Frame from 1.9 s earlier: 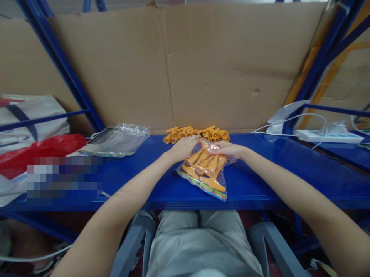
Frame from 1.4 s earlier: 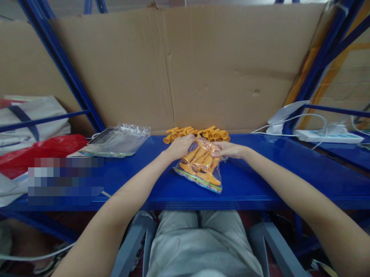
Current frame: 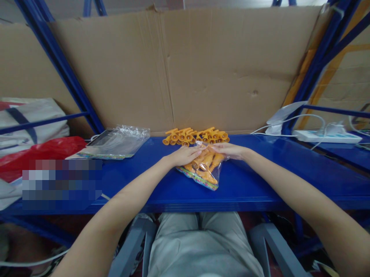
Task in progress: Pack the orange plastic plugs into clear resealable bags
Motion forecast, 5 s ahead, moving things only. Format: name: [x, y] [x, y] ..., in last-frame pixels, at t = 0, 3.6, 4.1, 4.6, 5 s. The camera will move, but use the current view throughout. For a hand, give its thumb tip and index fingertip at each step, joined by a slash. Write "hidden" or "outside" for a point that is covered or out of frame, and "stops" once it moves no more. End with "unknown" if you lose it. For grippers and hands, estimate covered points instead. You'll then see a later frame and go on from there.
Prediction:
clear resealable bag full of orange plugs: [203, 164] [296, 147] [286, 143] stops
left hand: [201, 152]/[206, 148] [178, 140]/[180, 140] [149, 149]/[143, 144] [148, 149]/[143, 146] [145, 149]/[139, 144]
right hand: [210, 149]/[205, 151] [262, 134]/[271, 135] [235, 135]/[234, 126] [223, 147]/[219, 134] [222, 147]/[219, 134]

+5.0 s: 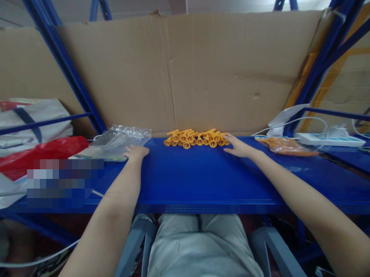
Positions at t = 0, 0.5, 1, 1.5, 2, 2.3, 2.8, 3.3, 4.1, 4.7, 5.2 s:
clear resealable bag with colorful header: [123, 142] [122, 143] [121, 143] [161, 106] [192, 145] [193, 146] [193, 149] stops
left hand: [147, 150]/[140, 145] [145, 150]/[137, 147] [146, 147]/[142, 144] [162, 129]/[167, 119] [191, 158]/[193, 159] [196, 153]/[195, 148] [195, 161]/[191, 142] [194, 160]/[190, 149] [194, 157]/[190, 148] stops

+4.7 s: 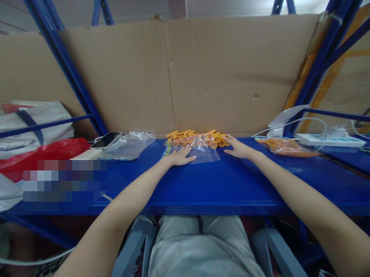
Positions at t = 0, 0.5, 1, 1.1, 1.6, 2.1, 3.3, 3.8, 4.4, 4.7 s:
clear resealable bag with colorful header: [194, 149] [194, 150] [192, 157] [191, 158] [190, 158] [189, 159] [181, 159] [183, 163] [186, 161] [195, 152]
orange plastic plug: hidden hidden [223, 139] [224, 139] [221, 137] [213, 151] [212, 151] [207, 156] [206, 155] [208, 148]
right hand: [224, 150]/[220, 136] [224, 150]/[220, 136] [225, 143]/[222, 138] [227, 140]/[224, 137] [227, 133]/[226, 131] [219, 148]/[219, 145] [220, 149]/[218, 144] [217, 155]/[212, 147] [215, 156]/[214, 151] [215, 151]/[217, 146]

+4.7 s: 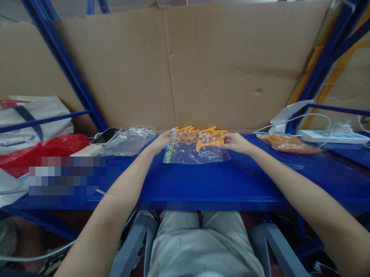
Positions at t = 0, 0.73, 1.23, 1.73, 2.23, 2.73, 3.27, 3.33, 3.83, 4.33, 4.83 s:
clear resealable bag with colorful header: [195, 148] [203, 147] [200, 149] [199, 151] [194, 151] [191, 152] [196, 154] [196, 154] [196, 154] [198, 154] [199, 157]
orange plastic plug: [209, 144] [199, 150] [193, 155] [191, 156] [183, 157] stops
orange plastic plug: hidden hidden hidden hidden hidden [222, 136] [219, 133] [220, 131] [226, 145] [209, 149] [211, 150]
left hand: [177, 139]/[179, 140] [185, 135]/[185, 136] [186, 141]/[187, 144] [187, 144]/[187, 144] [178, 148]/[176, 144] [177, 138]/[172, 128] [188, 142]/[183, 134] [188, 143]/[183, 135] [190, 143]/[185, 136] [192, 144]/[188, 136] [195, 145]/[191, 138]
right hand: [216, 147]/[218, 143] [209, 154]/[209, 149] [203, 160]/[202, 153] [205, 160]/[200, 154] [214, 147]/[211, 147] [221, 139]/[220, 135] [216, 132]/[221, 132] [218, 129]/[223, 129] [230, 134]/[231, 135] [215, 150]/[214, 148] [213, 152]/[219, 152]

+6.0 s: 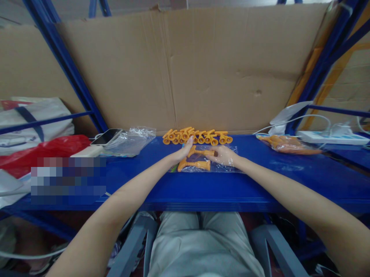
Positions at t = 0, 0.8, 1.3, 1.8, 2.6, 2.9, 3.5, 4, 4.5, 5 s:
clear resealable bag with colorful header: [202, 159] [203, 159] [204, 157] [198, 153] [198, 153] [198, 153] [198, 153] [198, 153] [198, 153] [197, 158]
orange plastic plug: [202, 152] [201, 151] [200, 150] [194, 149] stops
orange plastic plug: hidden hidden hidden hidden [235, 133] [237, 136] [231, 144] [228, 151] [223, 149] [214, 149]
left hand: [189, 136]/[194, 134] [189, 134]/[197, 135] [200, 149]/[198, 143] [193, 147]/[191, 141] [193, 147]/[192, 141] [194, 146]/[193, 141] [193, 146]/[192, 141] [194, 147]/[192, 141] [194, 148]/[191, 143] [194, 146]/[191, 148]
right hand: [206, 156]/[208, 155] [205, 155]/[206, 153] [208, 150]/[205, 146] unknown

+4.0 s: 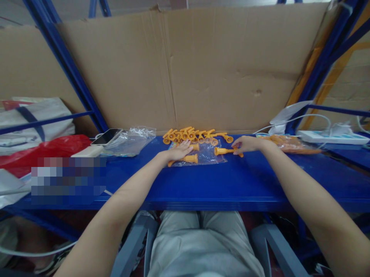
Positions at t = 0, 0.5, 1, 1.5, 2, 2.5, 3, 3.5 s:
orange plastic plug: [228, 151] [223, 149] [214, 148] [214, 146] [211, 147] [201, 148] stops
left hand: [194, 146]/[192, 141] [194, 148]/[191, 143] [194, 146]/[191, 147] [186, 141]/[181, 145] [190, 143]/[187, 142] [186, 137]/[186, 140] [187, 138]/[187, 141] [197, 150]/[199, 149]
right hand: [234, 153]/[230, 149] [231, 150]/[230, 152] [223, 149]/[223, 148] [221, 150]/[223, 152] [218, 152]/[220, 147] [210, 151]/[208, 142] [209, 149]/[210, 149] [208, 150]/[210, 146]

